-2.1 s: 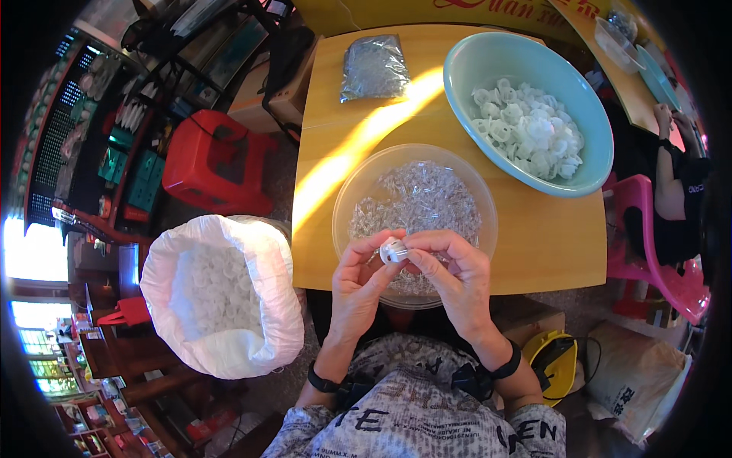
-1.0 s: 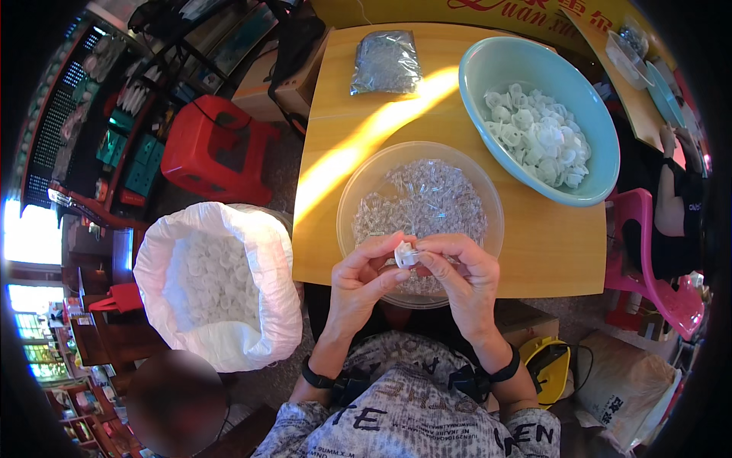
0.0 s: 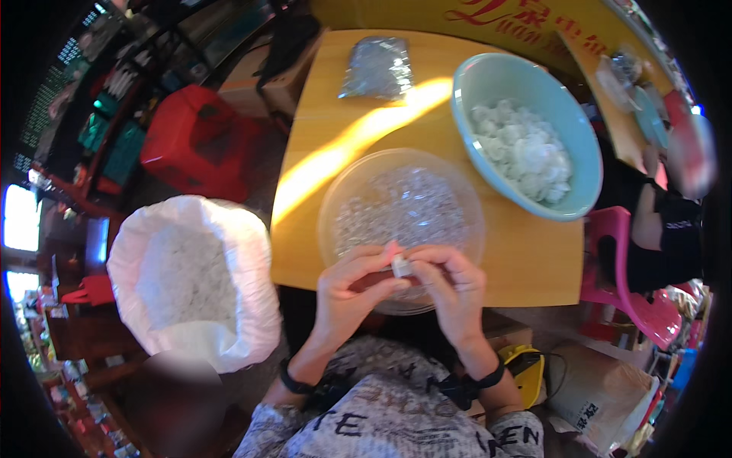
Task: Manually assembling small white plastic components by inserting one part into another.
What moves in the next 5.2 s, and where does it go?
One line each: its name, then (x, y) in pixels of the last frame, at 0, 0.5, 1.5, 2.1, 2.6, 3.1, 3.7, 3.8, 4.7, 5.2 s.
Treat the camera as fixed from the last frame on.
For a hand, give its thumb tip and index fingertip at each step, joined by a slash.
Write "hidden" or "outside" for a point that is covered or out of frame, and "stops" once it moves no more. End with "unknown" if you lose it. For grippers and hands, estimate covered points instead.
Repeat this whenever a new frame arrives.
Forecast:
small white plastic cap: (400, 266) (516, 166) hidden hidden hidden hidden hidden hidden hidden hidden
small white plastic cap: hidden hidden hidden hidden (205, 306) (376, 270) hidden hidden (379, 267) (382, 239)
small metal wire clip: hidden hidden hidden hidden hidden (405, 251) (398, 267) (400, 267) (407, 259) (397, 267)
left hand: (399, 285)/(398, 252) (211, 283)/(201, 263) (217, 291)/(225, 279) (231, 284)/(233, 273) (230, 308)/(207, 286) (388, 279)/(389, 262) (387, 267)/(395, 267) (386, 268)/(392, 269) (374, 252)/(400, 245) (381, 253)/(379, 218)
right hand: (418, 266)/(415, 259) (529, 166)/(530, 164) (352, 252)/(346, 223) (383, 263)/(384, 253) (410, 261)/(405, 248) (417, 262)/(409, 248) (402, 279)/(392, 252) (400, 280)/(393, 252) (416, 269)/(420, 261) (406, 272)/(404, 263)

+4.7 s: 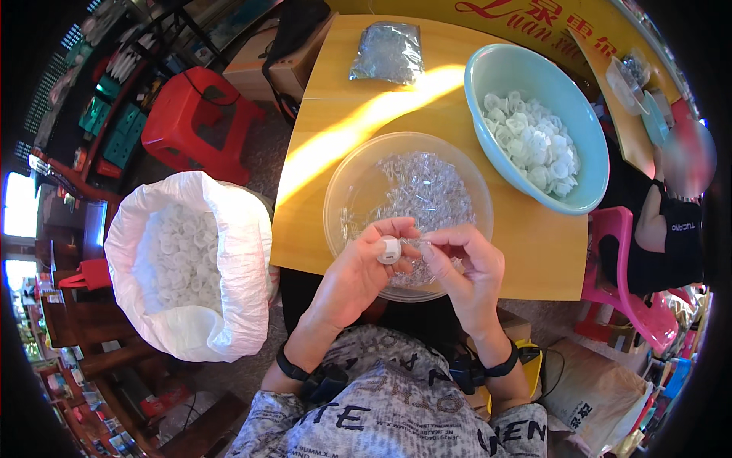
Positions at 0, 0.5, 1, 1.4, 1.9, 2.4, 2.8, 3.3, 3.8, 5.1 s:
small white plastic cap: (389, 250) (392, 221) (392, 229) (392, 238) (392, 241) (396, 242) (396, 244) (398, 246) stops
left hand: (384, 234)/(411, 228) (392, 235)/(391, 199) (386, 240)/(383, 211) (397, 255)/(387, 216) (402, 260)/(392, 225) (403, 260)/(387, 234) (403, 260)/(389, 235) (404, 263)/(394, 233) (404, 262)/(398, 229) (398, 266)/(397, 225)
right hand: (427, 253)/(432, 244) (417, 256)/(415, 246) (431, 247)/(426, 239) (438, 237)/(430, 233) (424, 249)/(422, 244) (417, 252)/(419, 246) (417, 252)/(417, 245) (421, 251)/(422, 244) (422, 250)/(422, 243) (428, 249)/(426, 241)

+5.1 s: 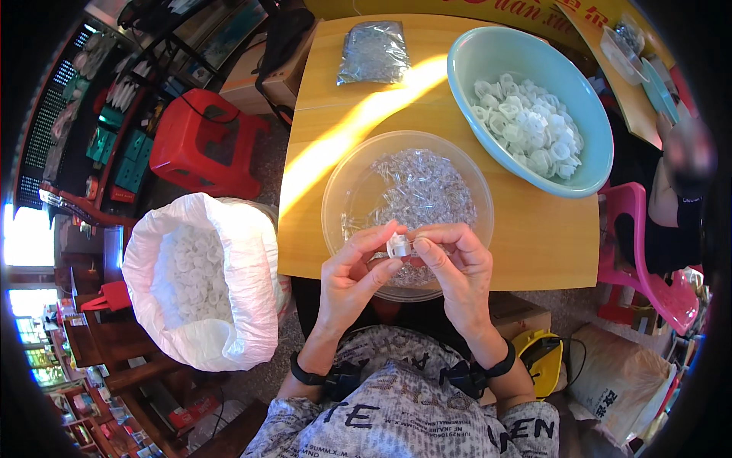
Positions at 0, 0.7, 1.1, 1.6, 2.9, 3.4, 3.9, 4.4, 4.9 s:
small white plastic cap: (398, 245) (400, 249) (408, 254) (416, 255) hidden hidden hidden hidden hidden
small white plastic cap: hidden hidden hidden hidden hidden (184, 284) (389, 251) (383, 258) (394, 245)
small metal wire clip: hidden hidden hidden hidden hidden (406, 229) (419, 230) (416, 238) (408, 244)
left hand: (397, 268)/(393, 227) (400, 270)/(393, 230) (405, 274)/(401, 234) (417, 276)/(412, 231) (255, 273)/(251, 253) (201, 280)/(186, 260) (406, 254)/(412, 240) (406, 256)/(405, 242) (396, 252)/(405, 251)
right hand: (423, 249)/(421, 241) (423, 253)/(419, 242) (426, 255)/(421, 248) (432, 254)/(429, 247) (409, 244)/(408, 237) (417, 237)/(419, 231) (435, 222)/(427, 221) (428, 235)/(423, 230) (419, 249)/(419, 242)

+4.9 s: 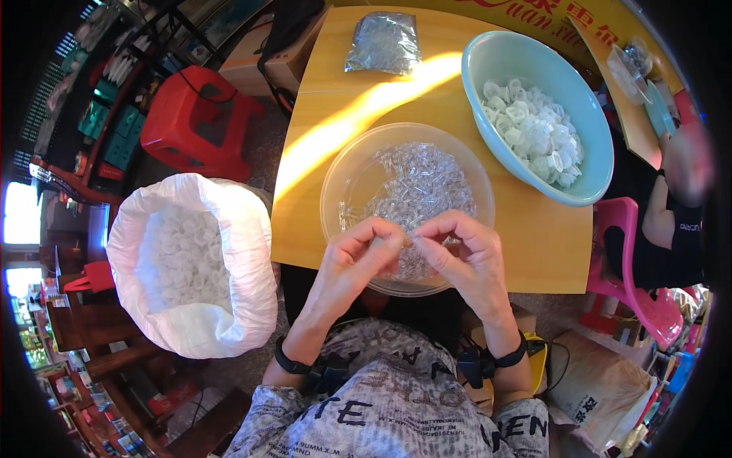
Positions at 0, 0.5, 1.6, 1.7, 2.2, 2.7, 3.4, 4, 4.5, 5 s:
small white plastic cap: (393, 238) (404, 226) (401, 227) (400, 228) (399, 231) (405, 236) (416, 243) hidden hidden hidden
left hand: (396, 245)/(404, 245) (392, 229)/(404, 204) (398, 244)/(395, 209) (397, 246)/(394, 210) (396, 251)/(394, 210) (403, 256)/(399, 212) (414, 265)/(415, 234) (193, 262)/(178, 247) (242, 262)/(236, 239) (252, 266)/(249, 244)
right hand: (420, 244)/(420, 236) (425, 239)/(422, 230) (426, 236)/(421, 227) (426, 236)/(421, 227) (426, 237)/(423, 230) (424, 241)/(422, 234) (429, 247)/(428, 238) (559, 140)/(560, 137) (435, 210)/(434, 201) (438, 200)/(439, 196)

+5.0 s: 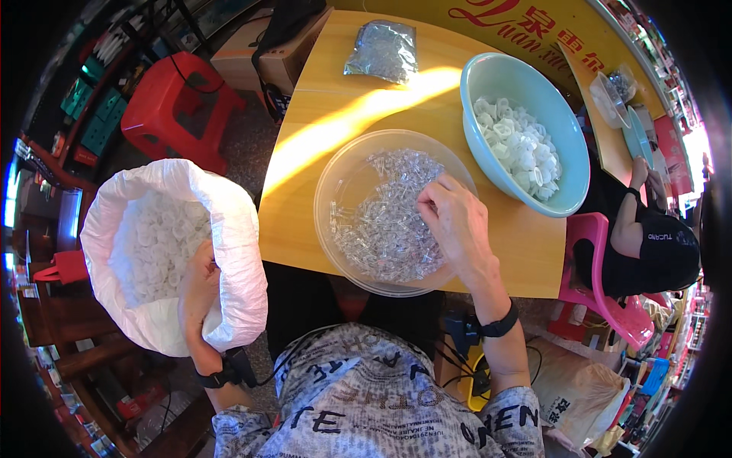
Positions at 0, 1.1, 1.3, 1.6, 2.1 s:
small white plastic cap: hidden (367, 253) (375, 245) (387, 232) (385, 225)
small metal wire clip: hidden (397, 246) (401, 241) (411, 231) (398, 229)
left hand: (232, 264)/(230, 240) (388, 256)/(387, 244) (389, 249)/(392, 242) (381, 235)/(389, 216) (388, 242)/(381, 207)
right hand: (425, 206)/(427, 202) (406, 251)/(405, 245) (412, 247)/(409, 240) (423, 237)/(419, 228) (411, 240)/(409, 229)

